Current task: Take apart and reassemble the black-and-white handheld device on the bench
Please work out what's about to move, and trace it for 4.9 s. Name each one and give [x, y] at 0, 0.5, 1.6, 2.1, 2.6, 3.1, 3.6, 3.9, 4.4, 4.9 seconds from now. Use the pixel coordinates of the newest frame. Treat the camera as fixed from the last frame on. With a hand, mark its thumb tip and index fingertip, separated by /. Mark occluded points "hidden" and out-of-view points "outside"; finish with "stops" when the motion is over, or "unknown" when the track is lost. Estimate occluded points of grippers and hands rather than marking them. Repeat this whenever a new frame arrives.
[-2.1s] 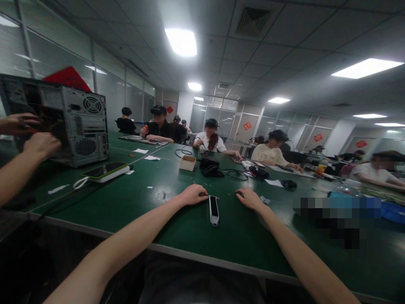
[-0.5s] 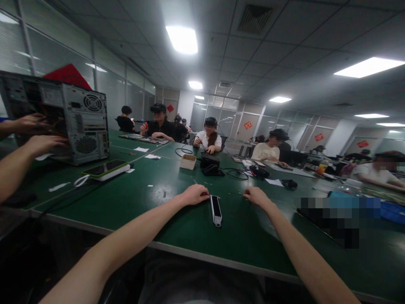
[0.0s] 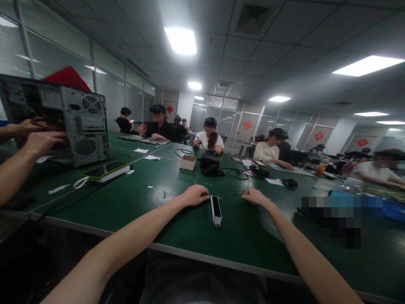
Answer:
left hand: [209, 197]/[208, 197] [211, 195]/[212, 190] [206, 197]/[206, 195] [207, 197]/[208, 195] [209, 197]/[209, 196] [208, 198]/[208, 196] [206, 198]/[209, 196] [207, 198]/[209, 196] [215, 196]/[215, 190] [214, 195]/[214, 192]
right hand: [243, 197]/[246, 201] [228, 189]/[228, 186] [222, 199]/[220, 199] [221, 199]/[220, 199] [223, 195]/[222, 196] [248, 192]/[244, 192] [247, 199]/[247, 200] [241, 192]/[241, 194] [215, 190]/[214, 192] [215, 191]/[214, 194]

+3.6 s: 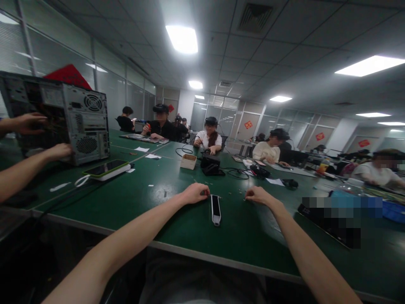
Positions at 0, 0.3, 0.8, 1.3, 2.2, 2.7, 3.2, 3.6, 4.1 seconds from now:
left hand: [207, 197]/[209, 195] [207, 197]/[209, 195] [216, 195]/[215, 189] [215, 194]/[214, 191] [205, 196]/[208, 194] [206, 197]/[209, 195] stops
right hand: [247, 198]/[247, 200] [241, 192]/[242, 193] [216, 190]/[215, 191] [215, 190]/[214, 193] [224, 199]/[222, 200] stops

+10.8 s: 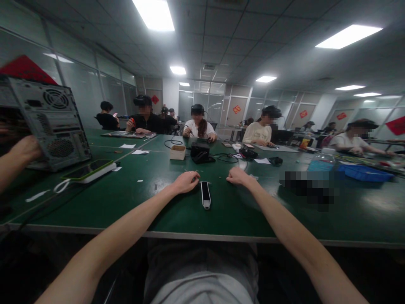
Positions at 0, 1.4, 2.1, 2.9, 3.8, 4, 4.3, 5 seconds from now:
right hand: [227, 177]/[230, 180] [205, 178]/[203, 179] [204, 179]/[202, 178] [204, 178]/[203, 176] [213, 184]/[212, 184] stops

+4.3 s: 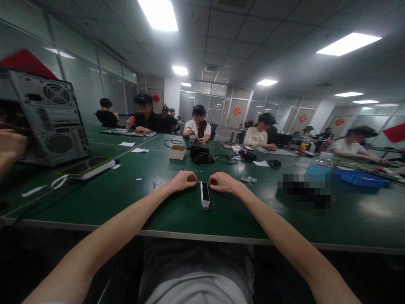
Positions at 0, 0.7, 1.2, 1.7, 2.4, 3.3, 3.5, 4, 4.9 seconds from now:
right hand: [211, 187]/[210, 186] [210, 185]/[210, 186] [211, 186]/[210, 185] [211, 185]/[210, 186] [242, 173]/[241, 173] [238, 181]/[241, 181] [237, 183]/[240, 181] [210, 176]/[210, 173] [210, 180]/[208, 180]

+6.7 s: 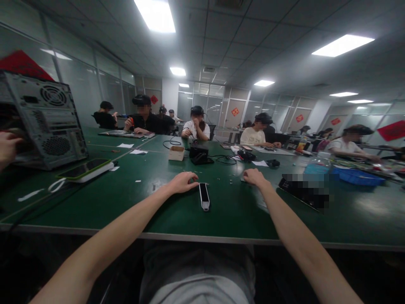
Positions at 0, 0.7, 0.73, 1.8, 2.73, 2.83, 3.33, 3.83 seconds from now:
left hand: [199, 184]/[198, 180] [204, 177]/[202, 180] [204, 177]/[202, 180] [191, 182]/[187, 188] [194, 182]/[191, 185] stops
right hand: [245, 177]/[245, 177] [206, 174]/[203, 171] [205, 174]/[202, 172] [209, 185]/[208, 186] [208, 186]/[209, 186] [209, 183]/[211, 184] [248, 176]/[250, 174] [246, 177]/[246, 174]

